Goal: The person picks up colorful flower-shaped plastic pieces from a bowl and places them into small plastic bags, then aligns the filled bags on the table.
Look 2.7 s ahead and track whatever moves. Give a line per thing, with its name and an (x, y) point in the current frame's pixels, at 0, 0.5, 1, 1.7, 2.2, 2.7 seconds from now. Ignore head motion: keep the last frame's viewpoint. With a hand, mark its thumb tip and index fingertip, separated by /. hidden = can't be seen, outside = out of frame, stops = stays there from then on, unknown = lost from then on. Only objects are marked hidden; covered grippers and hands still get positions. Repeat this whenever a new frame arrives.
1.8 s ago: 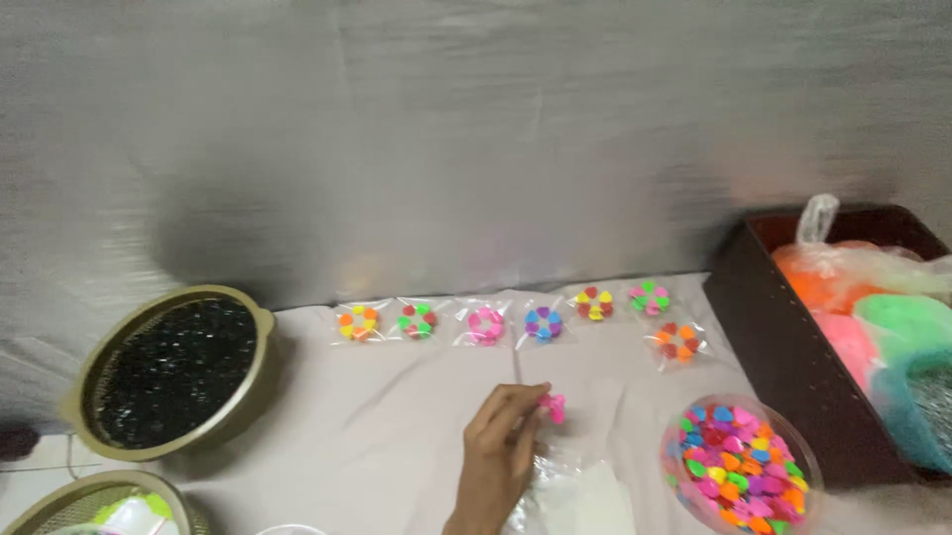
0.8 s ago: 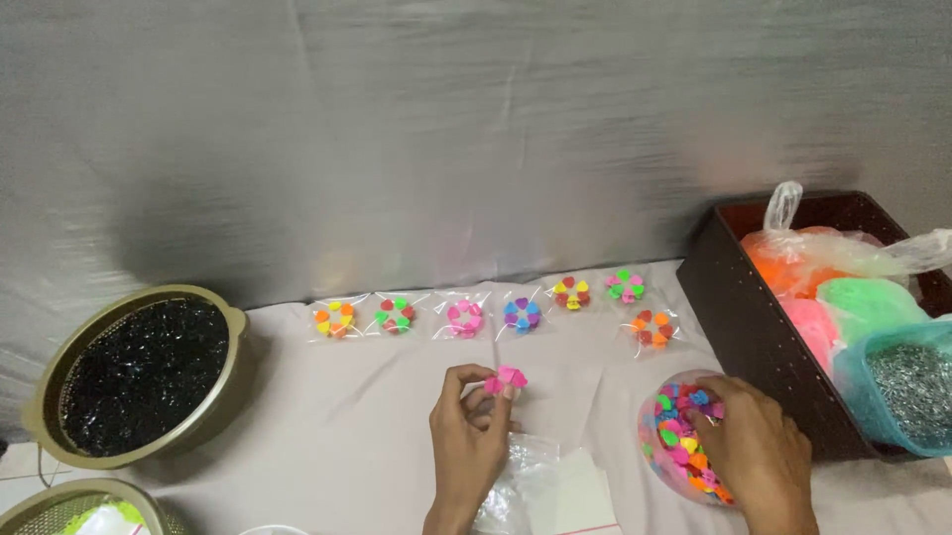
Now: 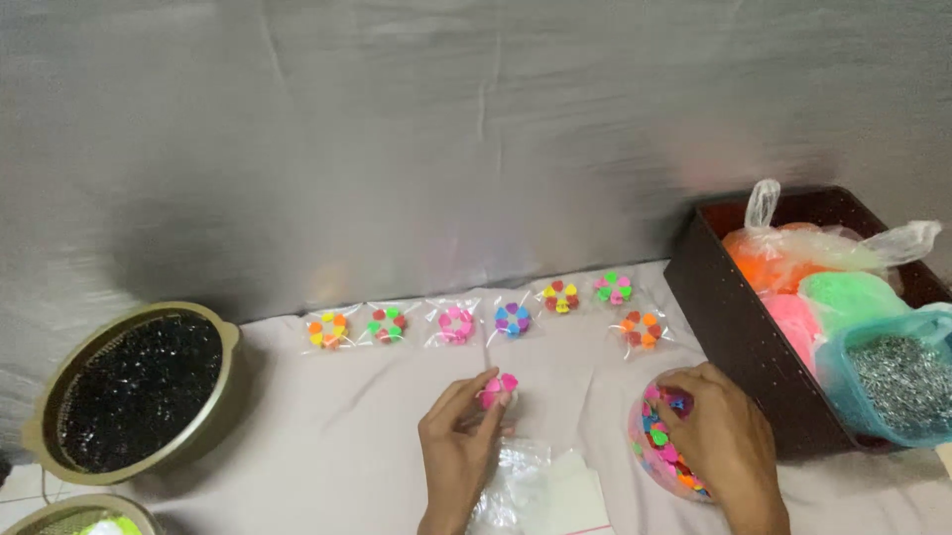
round disc with pink heart clips (flower): (498, 389) (491, 390) (490, 394) (513, 393) (518, 390) (522, 397)
dark pink heart clip: hidden hidden (629, 373) (546, 397) (546, 391) (541, 400)
left hand: (506, 394)/(502, 369) (496, 389)/(500, 371) (499, 393)/(497, 384) (520, 406)/(512, 383) (523, 407)/(515, 385) (517, 404)/(519, 392)
right hand: (657, 401)/(655, 392) (670, 399)/(653, 390) (636, 387)/(632, 373) (546, 413)/(550, 408) (551, 405)/(549, 391) (548, 410)/(543, 396)

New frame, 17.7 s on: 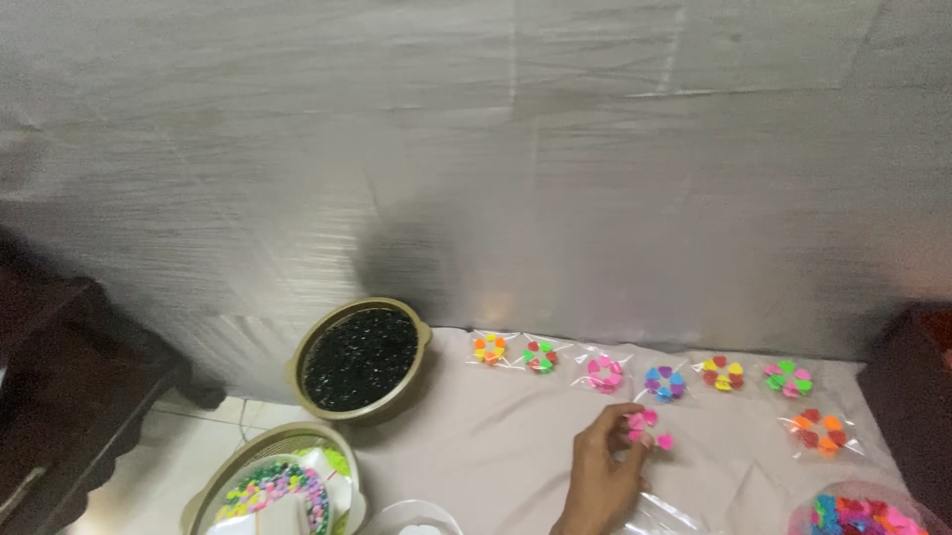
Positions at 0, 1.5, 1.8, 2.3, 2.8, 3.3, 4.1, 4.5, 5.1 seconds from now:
round disc with pink heart clips (flower): (647, 432) (639, 426) (637, 426) (638, 427) (640, 428) (640, 428) (683, 460) (688, 472) (691, 476)
pink heart clip: hidden hidden hidden hidden hidden hidden (739, 480) (718, 479) (712, 480)
left hand: (646, 436)/(646, 412) (637, 421)/(638, 393) (636, 421)/(636, 394) (636, 422)/(639, 401) (638, 421)/(641, 403) (637, 420)/(644, 406) (698, 473)/(692, 442) (706, 489)/(700, 457) (705, 489)/(701, 450)

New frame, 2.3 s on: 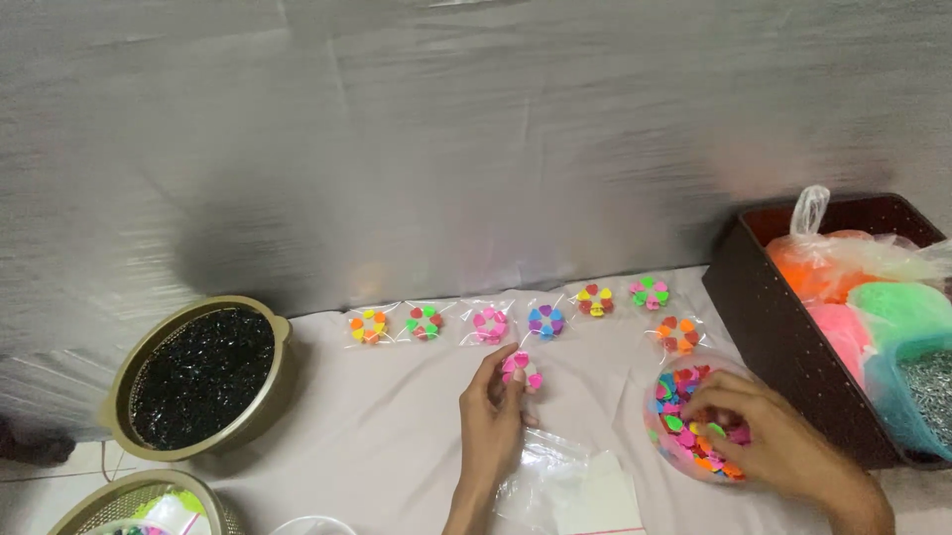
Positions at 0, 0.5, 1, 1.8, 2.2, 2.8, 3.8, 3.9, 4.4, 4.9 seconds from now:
round disc with pink heart clips (flower): (522, 372) (523, 372) (523, 373) (564, 394) (570, 404) (574, 406) (544, 393) (543, 387) (547, 396) (563, 392)
pink heart clip: hidden hidden hidden (614, 399) (596, 404) (592, 405) hidden hidden hidden hidden
left hand: (518, 368)/(521, 345) (520, 367)/(522, 346) (519, 367)/(525, 349) (578, 404)/(571, 374) (587, 417)/(580, 386) (586, 417)/(580, 379) (541, 376)/(541, 361) (538, 374)/(546, 360) (539, 380)/(540, 379) (552, 384)/(557, 375)
right hand: (692, 430)/(680, 424) (683, 452)/(670, 443) (677, 441)/(676, 444) (616, 407)/(620, 400) (598, 415)/(600, 403) (597, 416)/(597, 403) (754, 378)/(747, 374) (746, 387)/(731, 373) (705, 384)/(707, 373) (721, 369)/(709, 361)

